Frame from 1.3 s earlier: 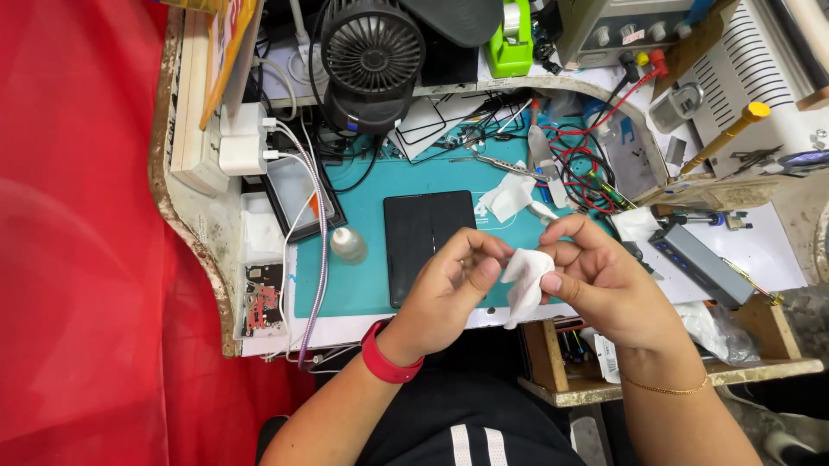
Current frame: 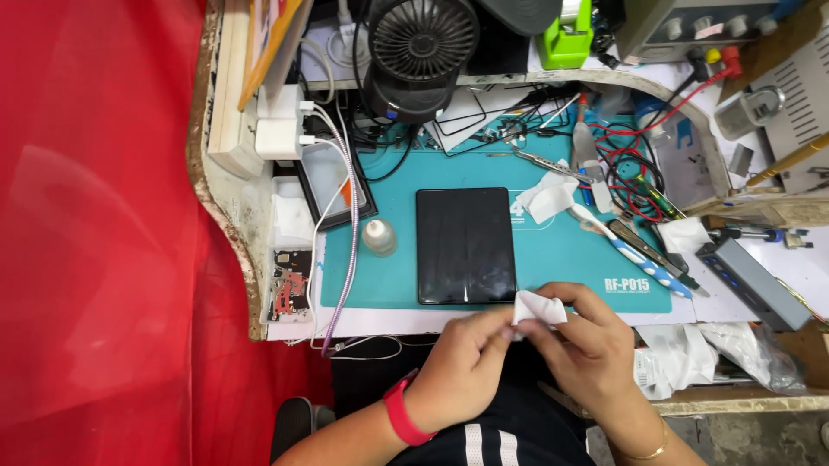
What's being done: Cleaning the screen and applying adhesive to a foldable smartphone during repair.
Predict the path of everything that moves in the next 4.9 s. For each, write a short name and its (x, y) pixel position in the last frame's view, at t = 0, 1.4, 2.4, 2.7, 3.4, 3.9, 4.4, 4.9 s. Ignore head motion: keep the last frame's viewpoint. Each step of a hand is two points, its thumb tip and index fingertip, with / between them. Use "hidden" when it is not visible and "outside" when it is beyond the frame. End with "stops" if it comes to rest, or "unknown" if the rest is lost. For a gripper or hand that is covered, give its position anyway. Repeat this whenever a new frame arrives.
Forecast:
crumpled white cleaning wipe: (536, 309) (483, 252) (471, 256) (453, 277) (432, 304) (416, 286) (420, 221) (519, 252)
small needle-tip squeeze bottle: (378, 236) (387, 254) (362, 246) (368, 220) stops
left hand: (510, 324)/(533, 309) (388, 269)/(389, 241) (372, 256)/(342, 223) (373, 224)/(344, 186) (373, 237)/(349, 197) (358, 270)/(338, 233) (386, 288)/(383, 259) (448, 253)/(406, 210)
right hand: (520, 331)/(527, 298) (502, 249)/(493, 253) (484, 272)/(483, 280) (466, 289)/(469, 296) (441, 302)/(454, 311) (430, 282)/(438, 290) (441, 225)/(435, 224) (530, 262)/(525, 222)

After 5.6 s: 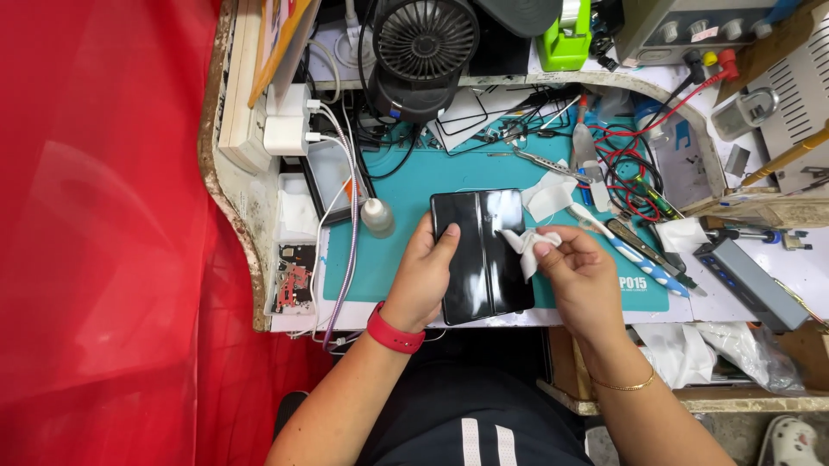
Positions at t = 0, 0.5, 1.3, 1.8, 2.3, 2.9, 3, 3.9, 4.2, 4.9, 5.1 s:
black foldable smartphone: (483, 255) (482, 240) (502, 237) (516, 230) (510, 233) (501, 242) (502, 246) (516, 246) (516, 238) (501, 226) (498, 227)
crumpled white cleaning wipe: (528, 246) (497, 219) (556, 202) (499, 247) (509, 234) (544, 217) (527, 236) (567, 219) (552, 233) (571, 221) (583, 228)
left hand: (448, 222)/(455, 206) (443, 230)/(425, 182) (488, 253)/(484, 203) (498, 258)/(507, 212) (485, 258)/(507, 215) (509, 250)/(520, 206) (505, 247)/(525, 212) (519, 255)/(536, 222) (511, 252)/(526, 218) (478, 230)/(478, 198) (472, 230)/(472, 194)
right hand: (537, 247)/(541, 231) (506, 248)/(484, 233) (556, 212)/(550, 212) (505, 266)/(488, 258) (495, 268)/(480, 266) (548, 233)/(525, 235) (535, 238)/(515, 245) (568, 227)/(549, 228) (555, 228)/(560, 219) (568, 221)/(575, 206) (580, 226)/(583, 213)

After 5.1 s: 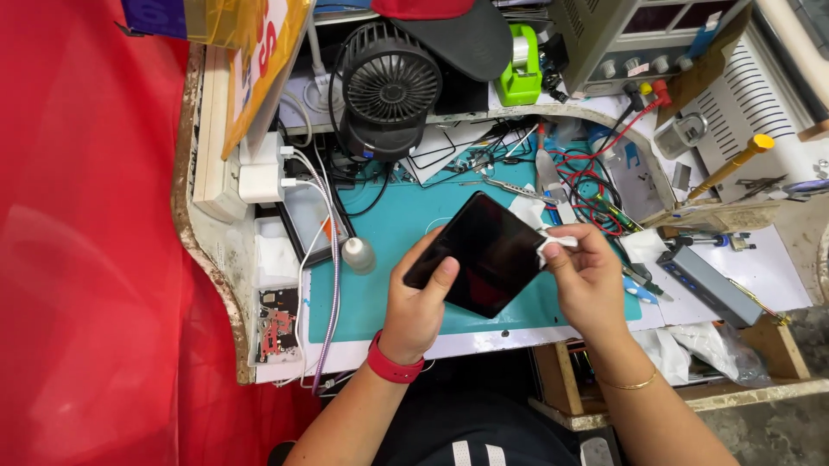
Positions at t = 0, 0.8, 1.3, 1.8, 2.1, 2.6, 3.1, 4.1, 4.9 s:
black foldable smartphone: (477, 255) (474, 281) (473, 286) (540, 278) (445, 300) (440, 297) (450, 305) (471, 295) (534, 272)
crumpled white cleaning wipe: (554, 246) (541, 261) (498, 264) (433, 285) (460, 285) (459, 280) (477, 285) (527, 266) (425, 289)
left hand: (452, 258)/(448, 224) (460, 289)/(465, 263) (465, 296)/(473, 283) (450, 307)/(454, 313) (462, 302)/(468, 297) (452, 308)/(458, 277) (435, 316)/(446, 295) (445, 310)/(449, 298) (440, 308)/(426, 261)
right hand: (551, 244)/(552, 232) (547, 262)/(541, 264) (494, 294)/(477, 285) (445, 304)/(426, 307) (459, 292)/(452, 294) (464, 293)/(462, 294) (481, 298)/(478, 298) (521, 282)/(521, 284) (429, 299)/(431, 301)

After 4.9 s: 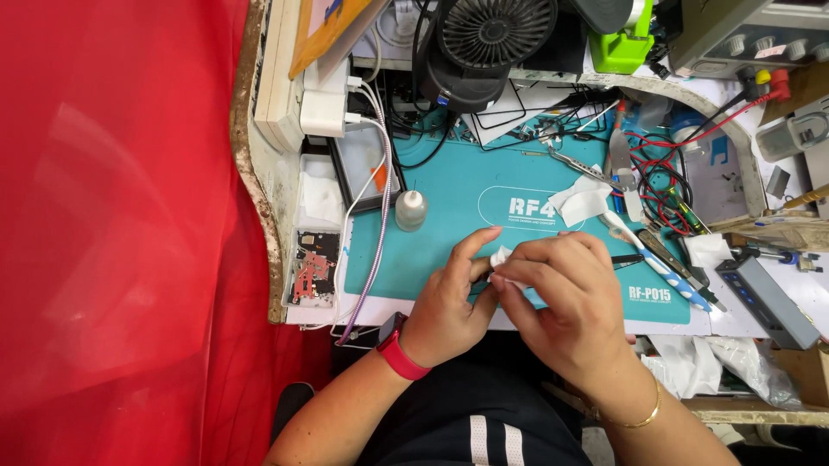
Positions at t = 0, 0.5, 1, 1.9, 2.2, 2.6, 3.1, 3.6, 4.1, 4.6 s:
black foldable smartphone: (619, 261) (541, 274) (576, 275) (596, 264) (573, 275) (531, 296) (517, 302) (566, 291) (571, 279) (524, 265)
crumpled white cleaning wipe: (500, 260) (600, 253) (629, 256) (632, 251) (638, 263) (570, 273) (555, 275) (619, 263) (628, 245) (705, 246)
left hand: (499, 282)/(496, 230) (512, 286)/(504, 237) (562, 299)/(565, 265) (563, 280)/(576, 261) (554, 288)/(561, 260) (547, 303)/(557, 302) (540, 300)/(547, 303) (575, 296)/(598, 270) (575, 289)/(595, 261) (483, 241)/(484, 214)
right hand: (501, 271)/(506, 275) (596, 265)/(594, 263) (635, 264)/(645, 263) (647, 255)/(645, 252) (633, 264)/(637, 268) (579, 293)/(559, 301) (552, 299)/(553, 303) (615, 278)/(620, 278) (625, 259)/(627, 261) (726, 276)/(718, 251)

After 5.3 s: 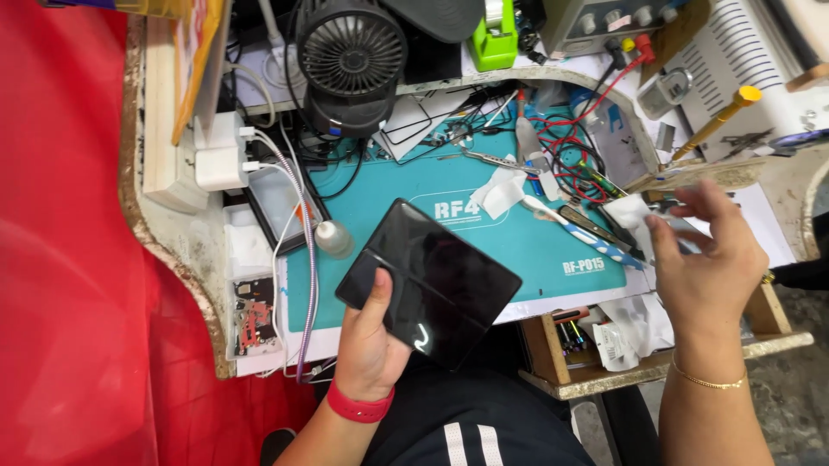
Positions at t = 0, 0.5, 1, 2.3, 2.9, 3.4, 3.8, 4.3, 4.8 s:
black foldable smartphone: (429, 283) (428, 282) (437, 261) (453, 286) (229, 373) (206, 432) (388, 426) (373, 434) (369, 370)
white cloth wipe: (628, 214) (626, 211) (612, 222) stops
pair of charging cables: (307, 324) (307, 324) (307, 324) (307, 324) (307, 324) (340, 351) (265, 417) outside outside
left hand: (381, 272)/(393, 239) (377, 272)/(389, 240) (378, 256)/(397, 225) (428, 279)/(437, 250) (194, 413)/(166, 356) outside/(150, 418) (359, 416)/(365, 366) (350, 415)/(363, 373) (343, 367)/(337, 325)
right hand: (659, 217)/(704, 182) (640, 219)/(647, 216) (653, 237)/(648, 231) (533, 298)/(521, 263) (423, 395)/(407, 384) (407, 342)/(397, 324) (453, 401)/(445, 407) (676, 428)/(644, 405) (604, 370)/(582, 373)

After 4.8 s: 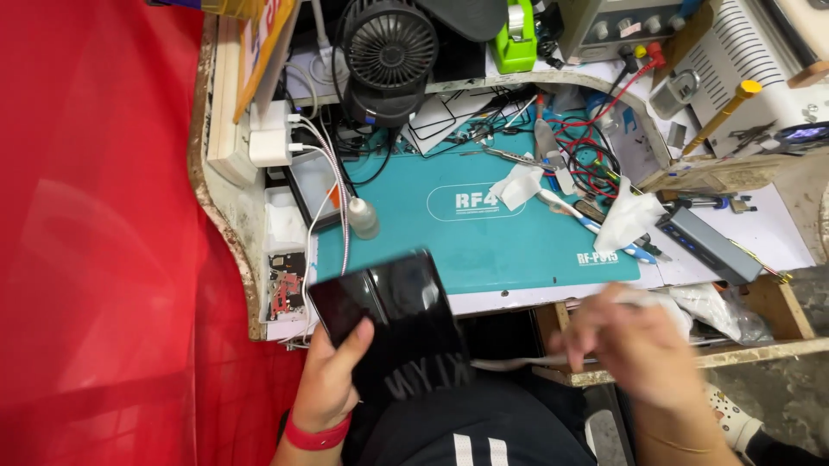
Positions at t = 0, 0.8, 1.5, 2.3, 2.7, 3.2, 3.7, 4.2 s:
black foldable smartphone: (391, 329) (476, 193) (476, 198) (479, 204) (463, 211) (492, 192) (477, 186) (476, 188)
pair of charging cables: (508, 364) (508, 243) (516, 220) (516, 226) (483, 268) (479, 272) (451, 282) (429, 277)
left hand: (369, 322)/(364, 287) (450, 179)/(458, 177) (452, 186)/(456, 178) (461, 198)/(466, 190) (445, 221)/(447, 214) (491, 194)/(489, 166) (474, 171)/(473, 172) (471, 178)/(474, 168)
right hand: (613, 321)/(592, 325) (547, 261)/(548, 276) (540, 260)/(538, 277) (538, 262)/(539, 279) (551, 280)/(565, 236) (543, 172)/(523, 158) (539, 13)/outside (521, 21)/(546, 1)

